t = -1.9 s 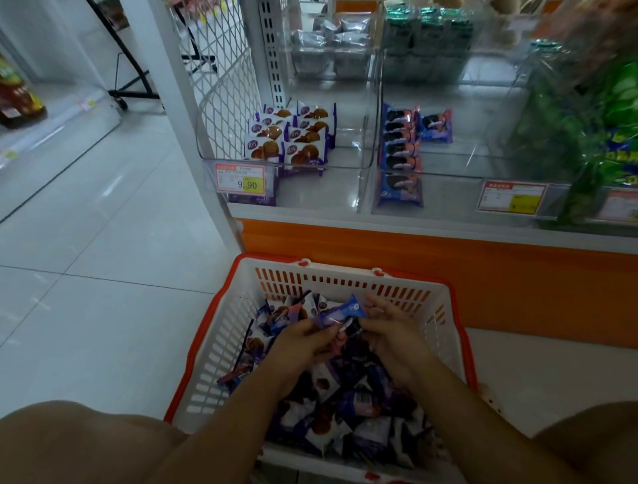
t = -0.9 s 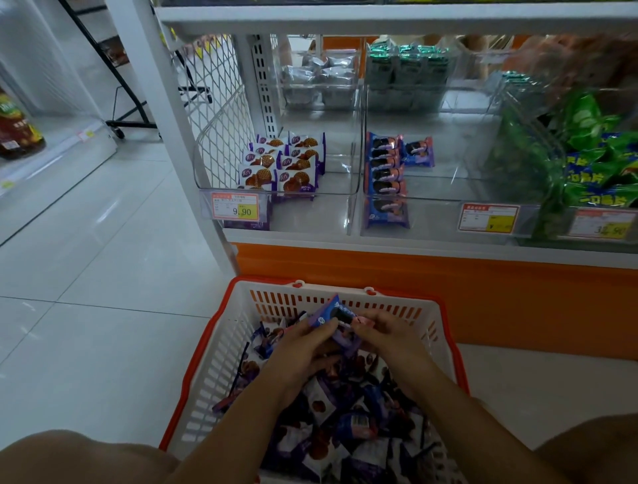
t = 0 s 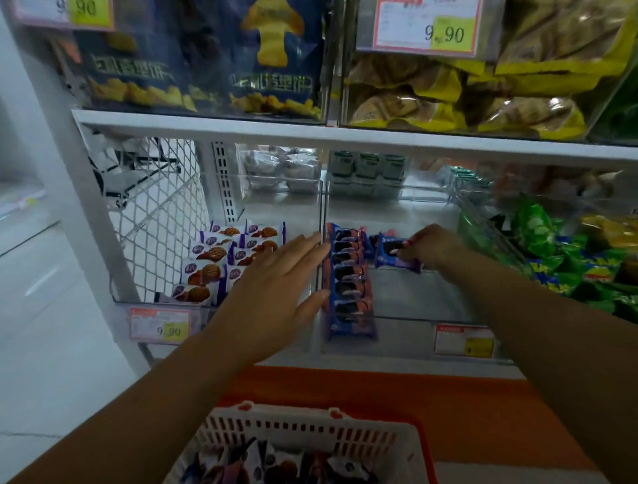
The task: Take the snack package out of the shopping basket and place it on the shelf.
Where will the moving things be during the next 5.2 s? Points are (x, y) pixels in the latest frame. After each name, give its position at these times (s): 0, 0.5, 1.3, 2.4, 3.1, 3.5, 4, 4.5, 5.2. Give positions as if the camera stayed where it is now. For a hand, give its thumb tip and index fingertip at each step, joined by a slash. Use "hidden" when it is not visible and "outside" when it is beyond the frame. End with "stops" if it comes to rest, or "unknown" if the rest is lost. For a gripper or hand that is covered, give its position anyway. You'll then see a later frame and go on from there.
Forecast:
blue and pink cookie packet: (397, 252) (383, 254) stops
blue and pink cookie packet: hidden hidden hidden outside (401, 256) (385, 267) stops
left hand: (328, 288)/(325, 237) (327, 291)/(327, 239) outside outside (327, 295)/(322, 236) (322, 291)/(324, 243) (280, 414)/(289, 360) outside outside
right hand: (398, 259)/(408, 258) (382, 259)/(399, 259) outside outside (405, 262)/(409, 256) (385, 270)/(397, 269) (366, 252)/(368, 245) outside outside

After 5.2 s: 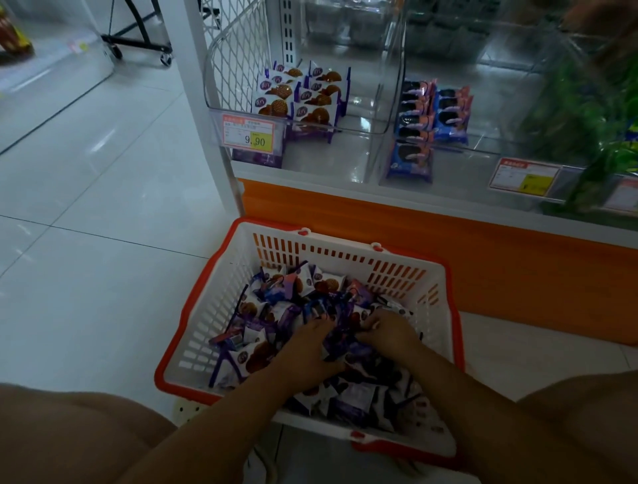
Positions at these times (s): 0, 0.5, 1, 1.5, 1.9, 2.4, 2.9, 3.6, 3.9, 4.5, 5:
blue and pink cookie packet: hidden (358, 313) (355, 303) (348, 295) (374, 238) (472, 120) (452, 132) stops
white and purple cookie packet: hidden hidden hidden hidden hidden hidden hidden hidden hidden (338, 305) (330, 273)
left hand: (349, 355)/(344, 318) (358, 316)/(359, 308) (348, 302)/(352, 303) (336, 299)/(341, 296) (363, 239)/(366, 236) (419, 86)/(413, 40) (412, 91)/(414, 52) (326, 299)/(331, 279) (312, 356)/(316, 330) (340, 323)/(339, 296) (331, 280)/(331, 273)
right hand: (355, 330)/(364, 338) (358, 307)/(353, 306) (360, 299)/(355, 294) (355, 306)/(355, 293) (384, 247)/(384, 224) (480, 123)/(488, 114) (454, 135)/(464, 124) (375, 276)/(372, 276) (355, 355)/(359, 357) (340, 300)/(342, 295) (334, 274)/(335, 260)

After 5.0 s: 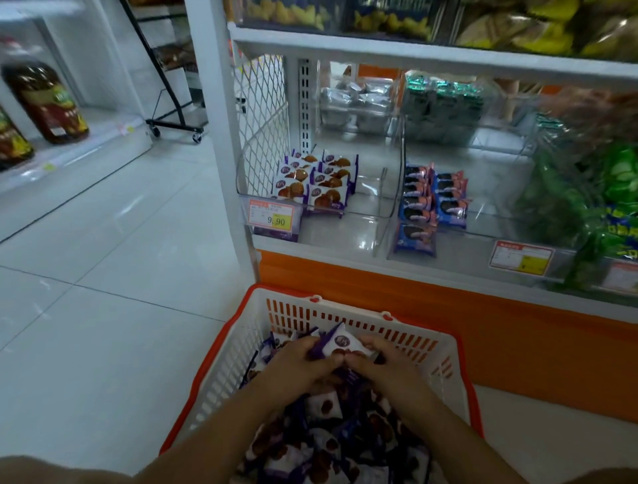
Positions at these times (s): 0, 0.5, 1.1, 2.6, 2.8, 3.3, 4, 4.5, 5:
white and purple cookie packet: (342, 345) (319, 178) (323, 198) (324, 205) stops
white and purple cookie packet: hidden hidden hidden (322, 355) (320, 360) (320, 334) (323, 225) stops
left hand: (343, 350)/(342, 343) (271, 218)/(263, 173) (267, 227)/(264, 183) (311, 336)/(316, 356) (312, 352)/(319, 348) (320, 341)/(322, 321) (267, 231)/(259, 183) (257, 232)/(253, 191) (286, 438)/(291, 395)
right hand: (345, 345)/(346, 331) (320, 184)/(329, 164) (317, 208)/(331, 194) (327, 378)/(318, 357) (342, 368)/(330, 343) (328, 335)/(329, 322) (331, 219)/(330, 214) (330, 177)/(338, 163) (314, 439)/(324, 449)

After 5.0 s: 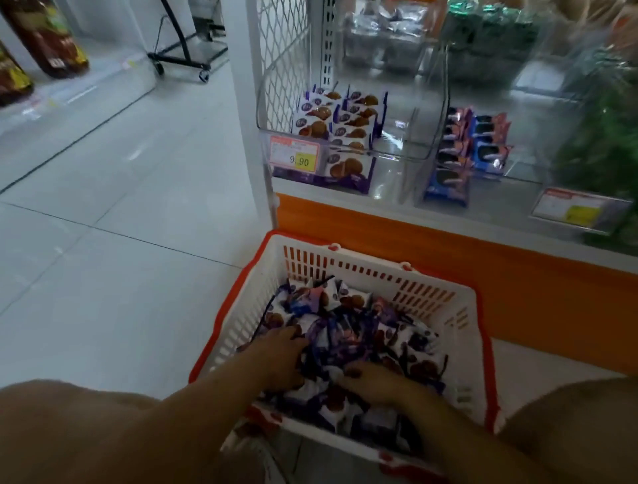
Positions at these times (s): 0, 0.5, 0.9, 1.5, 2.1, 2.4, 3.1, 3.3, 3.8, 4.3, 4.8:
white and purple cookie packet: hidden (353, 351) (356, 324) (349, 313) (389, 65) (404, 90) (398, 114) stops
white and purple cookie packet: hidden hidden hidden hidden hidden hidden hidden hidden hidden (344, 356) (346, 320)
left hand: (305, 376)/(308, 340) (332, 346)/(328, 337) (343, 331)/(348, 324) (344, 305)/(348, 296) (312, 137)/(317, 108) (304, 154)/(313, 145) (304, 159)/(316, 140) (305, 149)/(315, 130) (310, 349)/(316, 324) (311, 355)/(306, 349) (336, 312)/(343, 309)
right hand: (331, 379)/(339, 388) (335, 372)/(347, 329) (337, 337)/(345, 297) (356, 301)/(350, 296) (390, 68)/(403, 43) (397, 93)/(406, 77) (397, 110)/(398, 90) (371, 73)/(373, 48) (348, 348)/(343, 329) (335, 359)/(333, 345) (357, 314)/(359, 299)

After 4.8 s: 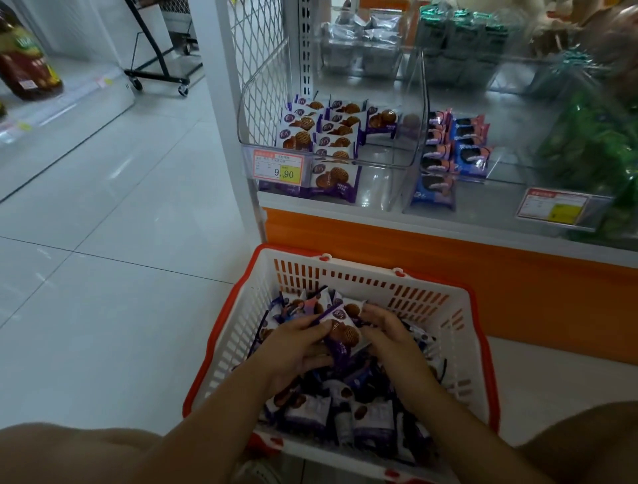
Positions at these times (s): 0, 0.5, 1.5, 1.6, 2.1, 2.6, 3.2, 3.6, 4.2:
white and purple cookie packet: (342, 331) (343, 282) (380, 128) stops
white and purple cookie packet: hidden hidden hidden hidden hidden hidden (360, 352) (347, 331) (354, 333)
left hand: (331, 324)/(338, 320) (337, 276)/(341, 261) (285, 162)/(295, 147) (285, 163)/(295, 149) (300, 204)/(310, 185) (311, 408)/(319, 374) (353, 332)/(350, 332) (334, 325)/(334, 305) (339, 322)/(341, 311)
right hand: (353, 325)/(354, 309) (347, 289)/(347, 273) (379, 123)/(382, 110) (381, 124)/(382, 112) (349, 129)/(335, 111) (371, 430)/(371, 398) (347, 361)/(362, 352) (361, 323)/(355, 315) (364, 312)/(356, 301)

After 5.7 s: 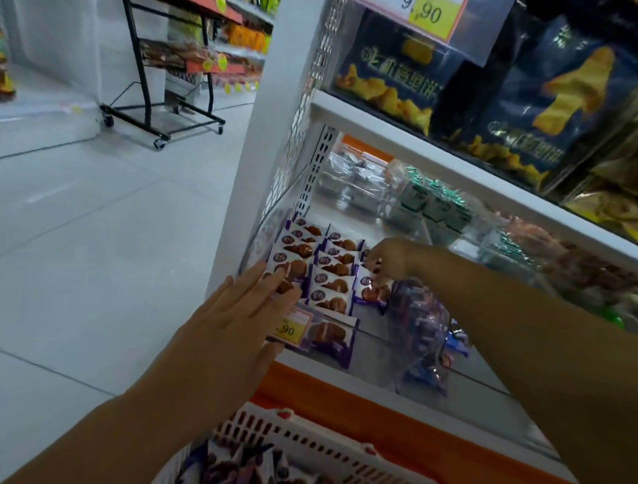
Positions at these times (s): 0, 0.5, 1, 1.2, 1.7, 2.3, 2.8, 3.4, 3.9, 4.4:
white and purple cookie packet: hidden hidden hidden hidden hidden hidden outside outside (383, 282) (373, 305)
left hand: (275, 347)/(291, 294) (276, 329)/(287, 288) (272, 335)/(288, 286) (295, 351)/(309, 305) outside outside outside outside (283, 326)/(293, 286) (277, 325)/(296, 284)
right hand: (374, 284)/(368, 263) (369, 267)/(369, 256) (370, 256)/(372, 243) (380, 237)/(371, 223) outside outside outside outside (380, 273)/(386, 261) (368, 301)/(373, 284)

